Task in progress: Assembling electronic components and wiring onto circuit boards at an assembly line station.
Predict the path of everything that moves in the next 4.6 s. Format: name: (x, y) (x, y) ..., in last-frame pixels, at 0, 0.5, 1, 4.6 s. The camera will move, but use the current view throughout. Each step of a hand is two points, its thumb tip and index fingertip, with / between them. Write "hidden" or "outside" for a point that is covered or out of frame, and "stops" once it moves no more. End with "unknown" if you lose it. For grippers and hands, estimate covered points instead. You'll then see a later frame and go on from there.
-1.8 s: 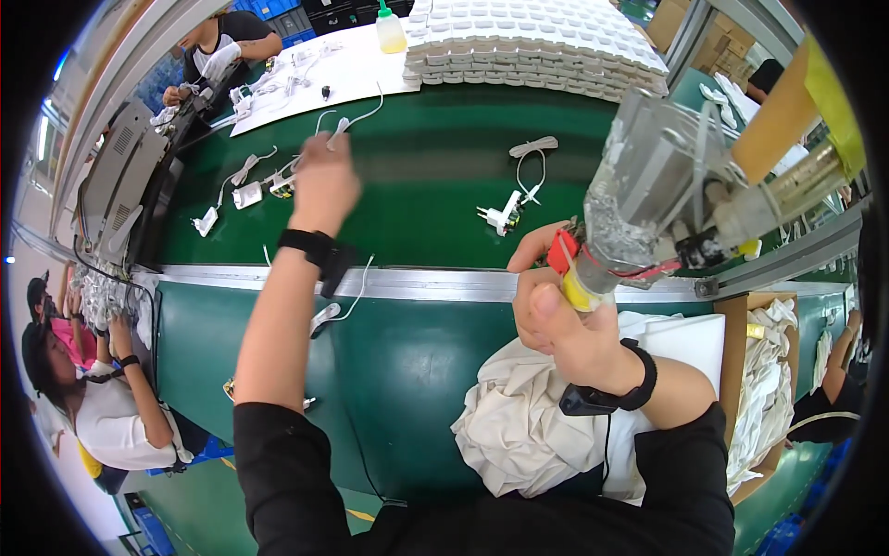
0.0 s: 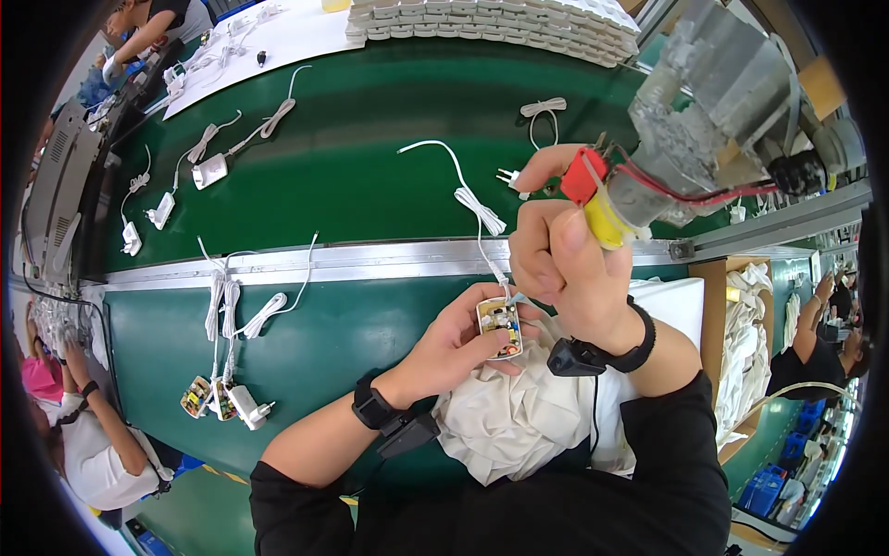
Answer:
glue dispenser with red trigger: (660, 160) (668, 191) (673, 197) (569, 166)
open white power adapter with cable: (499, 327) (483, 306) (497, 304) (700, 200)
left hand: (509, 335)/(522, 296) (484, 304)/(497, 271) (489, 304)/(507, 269) unknown
right hand: (576, 216)/(531, 184) (554, 254)/(525, 250) (574, 269)/(521, 209) (497, 256)/(471, 223)

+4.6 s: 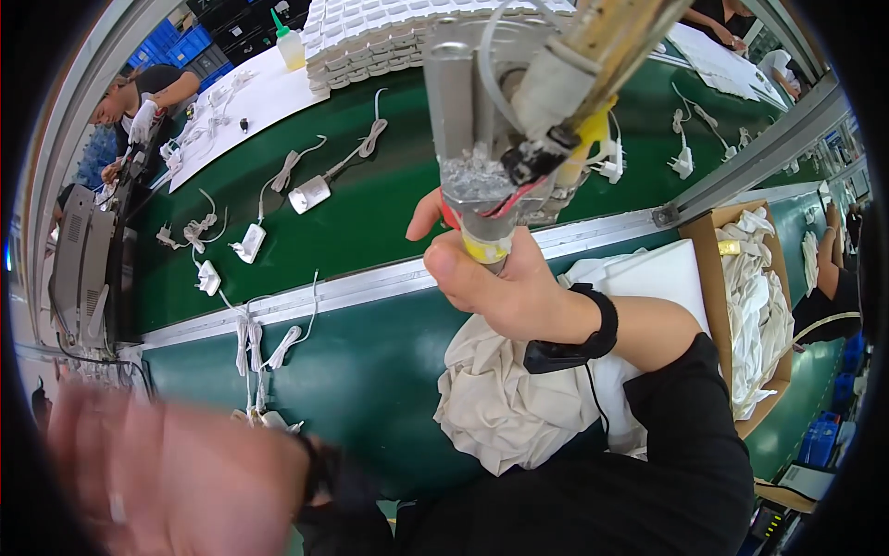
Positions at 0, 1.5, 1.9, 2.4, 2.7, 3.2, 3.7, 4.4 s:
glue dispenser with red trigger: (479, 174) (548, 102) (539, 113) (539, 122) (528, 149) (529, 149) (521, 168) (515, 143)
open white power adapter with cable: (310, 195) (481, 307) (483, 310) (478, 305) (467, 295) (474, 295) (480, 303) hidden
right hand: (429, 254)/(420, 235) (469, 160)/(453, 166) (467, 179)/(459, 181) (465, 189)/(453, 191) (449, 231)/(449, 216) (447, 232)/(442, 206) (439, 256)/(443, 223) (423, 239)/(417, 220)

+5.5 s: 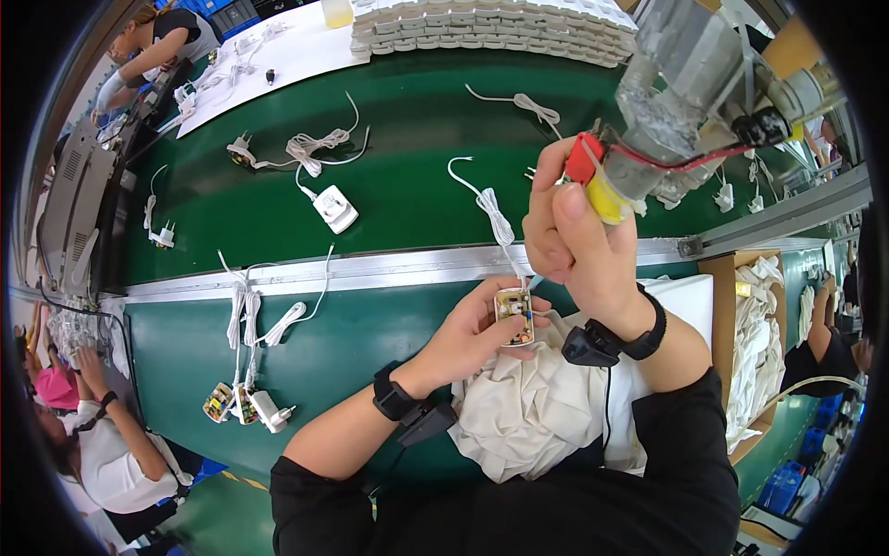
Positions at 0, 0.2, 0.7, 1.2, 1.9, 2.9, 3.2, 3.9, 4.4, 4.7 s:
glue dispenser with red trigger: (660, 125) (655, 139) (649, 141) (636, 158) (619, 162) (606, 144) (610, 132) (635, 138) (634, 145) (608, 167)
open white power adapter with cable: (514, 317) (506, 314) (487, 304) (462, 294) (449, 299) (456, 191) hidden hidden hidden hidden
open white power adapter with cable: (335, 208) (335, 208) (335, 208) (335, 208) (335, 208) (371, 201) (383, 199) (465, 333) (443, 331) (412, 319)
left hand: (521, 315)/(530, 286) (522, 322)/(531, 287) (507, 314)/(517, 279) (486, 296)/(501, 266) (478, 292)/(504, 269) (468, 198)/(434, 165) (429, 229)/(405, 209) (507, 334)/(515, 296) (493, 327)/(503, 289) (471, 314)/(484, 276)
right hand: (567, 178)/(537, 175) (557, 187)/(530, 180) (547, 195)/(513, 181) (525, 236)/(511, 216) (498, 246)/(480, 212) (482, 231)/(468, 208) (491, 221)/(472, 204) (519, 210)/(498, 192) (510, 231)/(482, 199) (487, 262)/(476, 223)

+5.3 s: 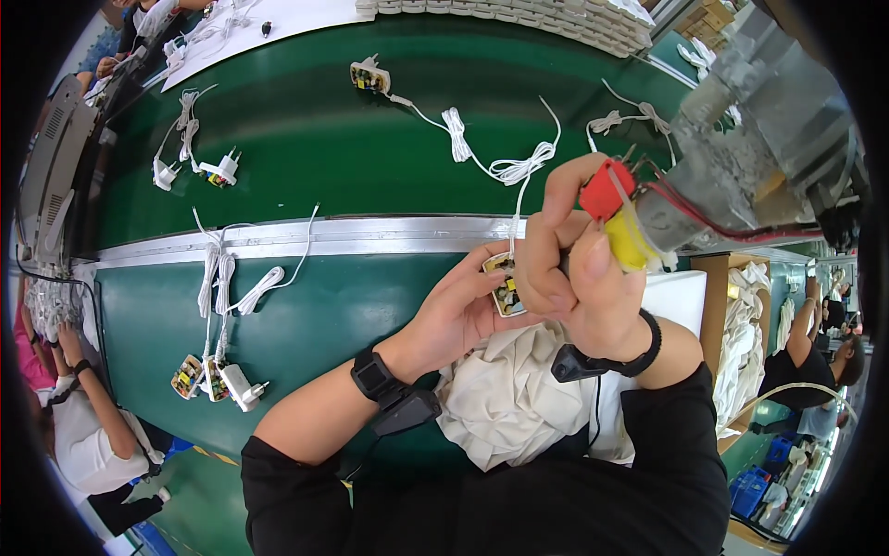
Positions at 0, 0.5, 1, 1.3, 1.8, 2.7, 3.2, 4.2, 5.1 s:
glue dispenser with red trigger: (708, 178) (720, 154) (727, 164) (707, 169) (726, 150) (732, 160) (722, 170) (716, 151) (708, 164)
open white power adapter with cable: (507, 284) (508, 259) hidden hidden hidden hidden hidden hidden hidden
open white power adapter with cable: (369, 78) (369, 78) (369, 78) (417, 125) (506, 226) (552, 310) (511, 285) (491, 231) (585, 170)
open white power adapter with cable: (221, 171) (221, 171) (221, 171) (221, 171) (221, 171) (221, 171) (221, 171) (221, 171) (452, 125)
left hand: (499, 271)/(526, 248) (510, 254)/(529, 220) (577, 197)/(577, 154) (434, 81)/(436, 53) (473, 193)/(485, 193) (537, 308)/(549, 269) (507, 281)/(522, 244) (503, 233)/(518, 203) (424, 141)/(397, 120)
right hand: (611, 236)/(557, 198) (621, 226)/(549, 173) (624, 225)/(553, 187) (607, 239)/(546, 191) (642, 202)/(581, 171) (646, 195)/(596, 174) (623, 223)/(573, 189) (604, 220)/(529, 174) (624, 217)/(565, 189)

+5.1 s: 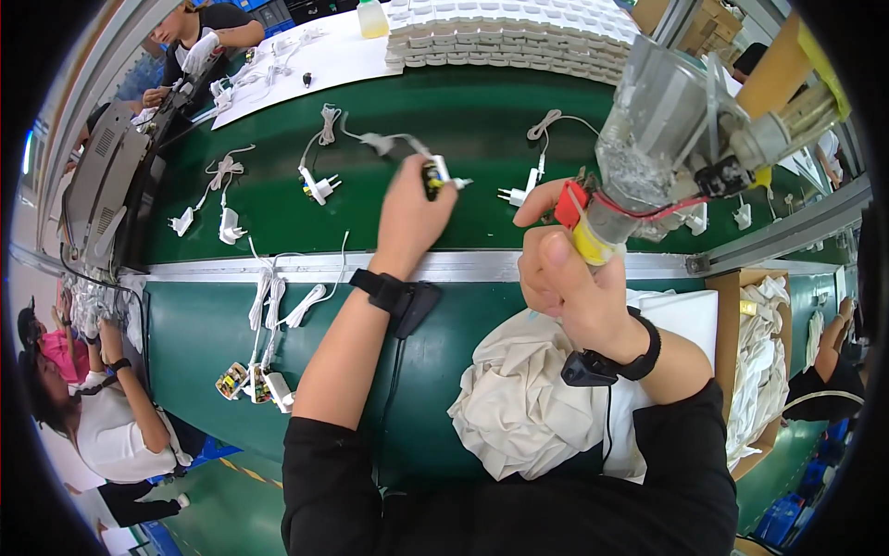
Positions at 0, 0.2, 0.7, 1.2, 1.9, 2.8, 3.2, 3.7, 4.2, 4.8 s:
glue dispenser with red trigger: (636, 178) (639, 169) (659, 149) (653, 166) (646, 192) (598, 192) (615, 182) (613, 176) (648, 166) (625, 184)
open white power adapter with cable: (439, 175) (475, 184) (523, 307) (521, 315) (497, 300) (479, 298) (485, 189) (516, 213) stops
open white power adapter with cable: (318, 188) (318, 188) (318, 188) (318, 188) (318, 188) (318, 188) (318, 188) (391, 174) (480, 320) (492, 333)
left hand: (442, 182)/(419, 164) (484, 196)/(468, 172) (532, 309)/(536, 280) (536, 328)/(546, 292) (509, 302)/(523, 268) (494, 287)/(522, 269) (513, 198)/(496, 163) (428, 173)/(396, 147) (501, 299)/(505, 272) (513, 333)/(528, 299)
right hand: (549, 231)/(523, 216) (558, 227)/(531, 213) (577, 188)/(550, 184) (568, 205)/(547, 202) (557, 239)/(535, 218) (503, 262)/(487, 219) (515, 248)/(493, 225) (505, 247)/(489, 224) (546, 221)/(521, 203) (526, 236)/(512, 217)

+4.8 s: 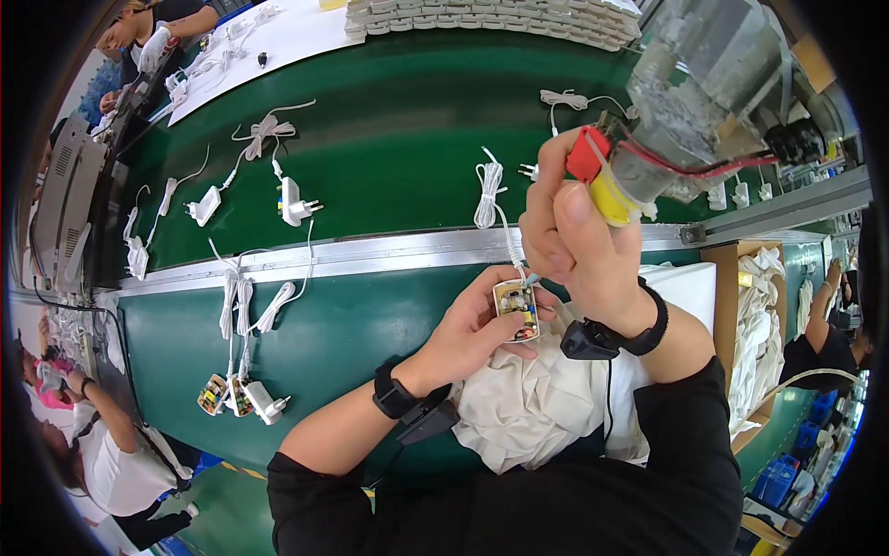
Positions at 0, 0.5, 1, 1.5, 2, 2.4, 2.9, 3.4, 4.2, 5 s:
glue dispenser with red trigger: (670, 132) (651, 132) (622, 129) (612, 94) (598, 94) (555, 90) (557, 48) (562, 48) (509, 74) (401, 83)
open white power adapter with cable: (517, 310) (473, 283) (463, 289) (452, 232) (413, 144) (413, 144) (413, 144) (413, 144) hidden hidden
open white power adapter with cable: (292, 202) (292, 202) (292, 202) (292, 202) (292, 202) (343, 177) (346, 224) (436, 316) (399, 298) (356, 302)
left hand: (523, 314)/(534, 277) (484, 286)/(497, 249) (467, 279)/(494, 250) (474, 245)/(491, 213) (401, 150)/(366, 120) (370, 185)/(356, 162) (376, 219)/(377, 212) (462, 320)/(470, 283) (423, 298)/(438, 266) (376, 287)/(417, 258)
right hand: (575, 183)/(540, 173) (541, 209)/(509, 188) (493, 228)/(473, 193) (493, 190)/(462, 165) (457, 181)/(445, 174) (412, 185)/(413, 177) (420, 139)/(413, 151) (427, 137)/(423, 139) (348, 209)/(372, 185) (263, 249)/(322, 199)

